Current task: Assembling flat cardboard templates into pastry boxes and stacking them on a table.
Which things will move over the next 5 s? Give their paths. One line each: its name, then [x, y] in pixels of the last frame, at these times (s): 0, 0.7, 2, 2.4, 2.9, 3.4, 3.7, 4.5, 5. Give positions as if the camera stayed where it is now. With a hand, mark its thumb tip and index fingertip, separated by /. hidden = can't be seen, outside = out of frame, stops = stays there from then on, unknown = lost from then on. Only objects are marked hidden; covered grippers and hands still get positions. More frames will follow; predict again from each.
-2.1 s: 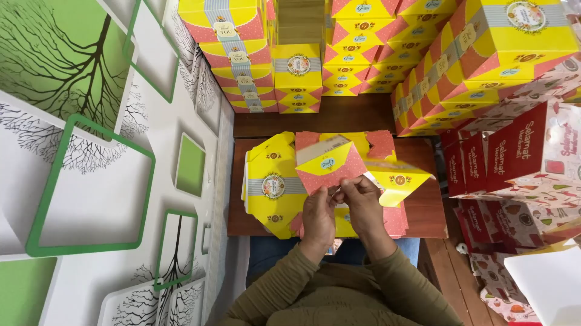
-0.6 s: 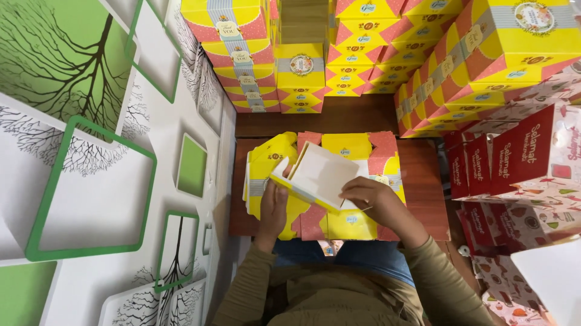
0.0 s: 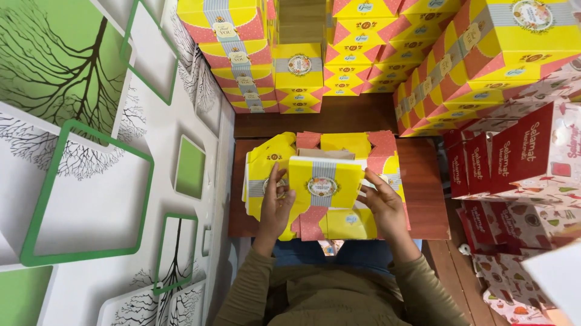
left hand: [293, 192]/[277, 165] [294, 190]/[292, 173] [293, 189]/[297, 176] [294, 183]/[298, 174] [288, 194]/[284, 168] [295, 194]/[291, 164] [301, 190]/[292, 159] [302, 185]/[290, 157] [307, 193]/[290, 158]
right hand: [367, 194]/[368, 170] [347, 200]/[357, 171] [350, 192]/[351, 176] [349, 191]/[351, 175] [351, 200]/[357, 165] [363, 188]/[362, 161] [373, 182]/[361, 161] [365, 181]/[360, 162] [363, 183]/[361, 159]

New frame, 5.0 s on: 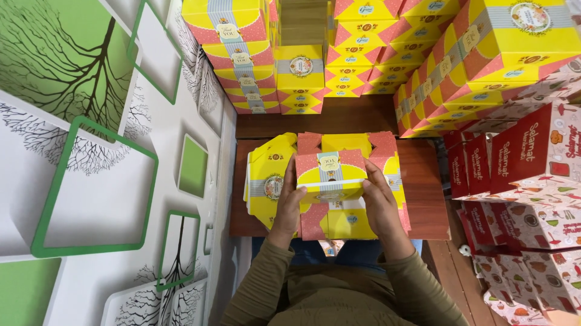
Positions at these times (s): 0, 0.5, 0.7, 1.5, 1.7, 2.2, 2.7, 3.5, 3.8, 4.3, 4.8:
yellow and pink pastry box: [330, 177] [332, 175] [329, 175] [325, 181] [324, 181] [324, 181] [327, 181] [331, 184] [330, 186] [318, 188] [325, 156]
left hand: [308, 192]/[292, 158] [307, 198]/[291, 158] [303, 197]/[288, 158] [302, 195]/[288, 159] [301, 194]/[287, 158] [301, 189]/[287, 158] [306, 187]/[291, 158] [309, 186]/[294, 153] [310, 187]/[299, 156] [302, 187]/[294, 149] [263, 158]/[267, 136]
right hand: [364, 183]/[362, 160] [360, 188]/[362, 159] [357, 187]/[360, 160] [364, 178]/[358, 166] [360, 179]/[356, 167] [359, 184]/[355, 166] [355, 185]/[357, 165] [368, 179]/[366, 156] [366, 182]/[363, 157] [341, 208]/[343, 172] [360, 167]/[362, 150]

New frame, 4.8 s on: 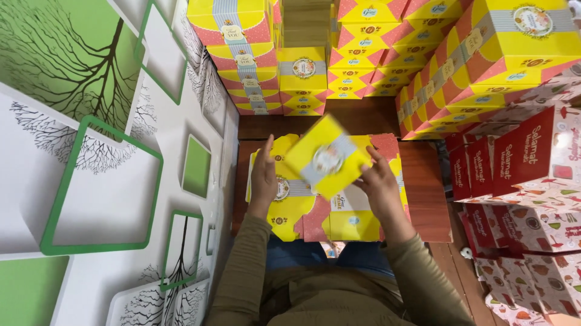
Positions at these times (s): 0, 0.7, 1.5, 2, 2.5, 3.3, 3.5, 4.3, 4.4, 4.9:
yellow and pink pastry box: [328, 158] [311, 80] [306, 66] [305, 60] [306, 53] stops
flat cardboard box template: [327, 203] [327, 203] [327, 203] [327, 203] [327, 203] [327, 203] [327, 203] [330, 177] stops
left hand: [266, 158]/[270, 137] [297, 163]/[285, 149] [296, 163]/[286, 150] [295, 163]/[285, 150] [295, 162]/[286, 149] [293, 168]/[286, 151] [286, 176]/[282, 156] [261, 181]/[247, 168] [259, 179]/[248, 166] [257, 181]/[250, 171]
right hand: [362, 168]/[365, 151] [334, 103]/[332, 109] [328, 79]/[319, 89] [327, 72]/[321, 83] [328, 63]/[330, 79] [326, 167]/[327, 150] [359, 177]/[363, 161] [387, 190]/[403, 172] [386, 190]/[402, 171] [392, 184]/[402, 176]

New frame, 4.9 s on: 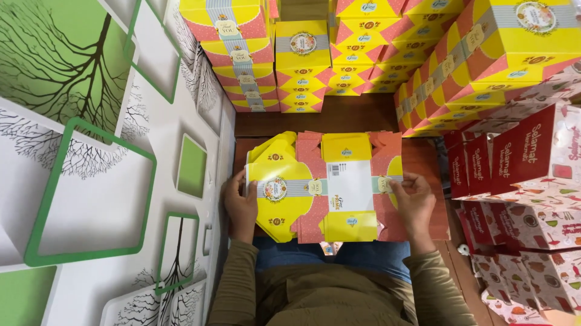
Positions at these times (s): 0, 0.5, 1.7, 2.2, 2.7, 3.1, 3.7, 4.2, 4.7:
flat cardboard box template: [326, 187] [330, 182] [364, 157] [332, 173] [324, 181] [325, 183] [322, 180] stops
left hand: [254, 180]/[246, 170] [251, 175]/[249, 170] [235, 179]/[227, 173] [241, 180]/[240, 181] [259, 195]/[261, 181] [271, 212]/[278, 190] [283, 190]/[291, 164] [303, 184]/[301, 161] [315, 190]/[301, 162]
right hand: [390, 183]/[401, 174] [404, 177]/[414, 171] [453, 163]/[461, 159] [406, 187]/[417, 187] [394, 202]/[378, 192] [375, 229]/[381, 190] [358, 195]/[360, 172] [348, 203]/[352, 175] [320, 221]/[320, 187]

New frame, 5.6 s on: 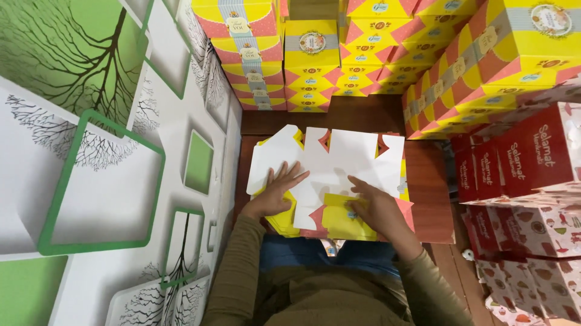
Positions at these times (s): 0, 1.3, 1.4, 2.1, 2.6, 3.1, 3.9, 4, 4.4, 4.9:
left hand: [289, 205]/[310, 172] [321, 183]/[302, 154] [325, 177]/[310, 154] [346, 182]/[332, 152] [349, 180]/[331, 152] [348, 182]/[330, 151] [346, 184]/[320, 148] [347, 185]/[320, 147] [345, 182]/[332, 155] [345, 183]/[344, 162]
right hand: [353, 206]/[350, 178] [334, 193]/[328, 170] [327, 193]/[321, 167] [344, 144]/[362, 121] [343, 147]/[361, 123] [336, 145]/[360, 118] [370, 138]/[387, 127] [364, 149]/[388, 130] [360, 165]/[390, 139] [360, 219]/[353, 213]

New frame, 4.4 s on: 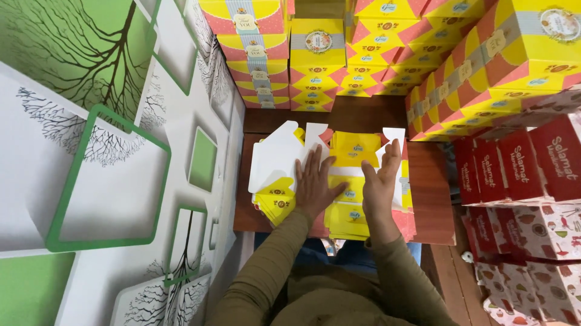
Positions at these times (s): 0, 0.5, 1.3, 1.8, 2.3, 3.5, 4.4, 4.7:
left hand: [348, 183]/[335, 155] [347, 184]/[346, 162] [347, 184]/[347, 167] [347, 184]/[346, 167] [348, 184]/[346, 167] [340, 163]/[320, 140] [314, 151]/[296, 134] [310, 152]/[293, 134]
right hand: [363, 166]/[395, 140] [362, 220]/[355, 213] [385, 159]/[412, 143] [382, 173]/[382, 171] [376, 175]/[381, 161] [365, 177]/[368, 157] [358, 180]/[359, 156] [326, 177]/[323, 155]

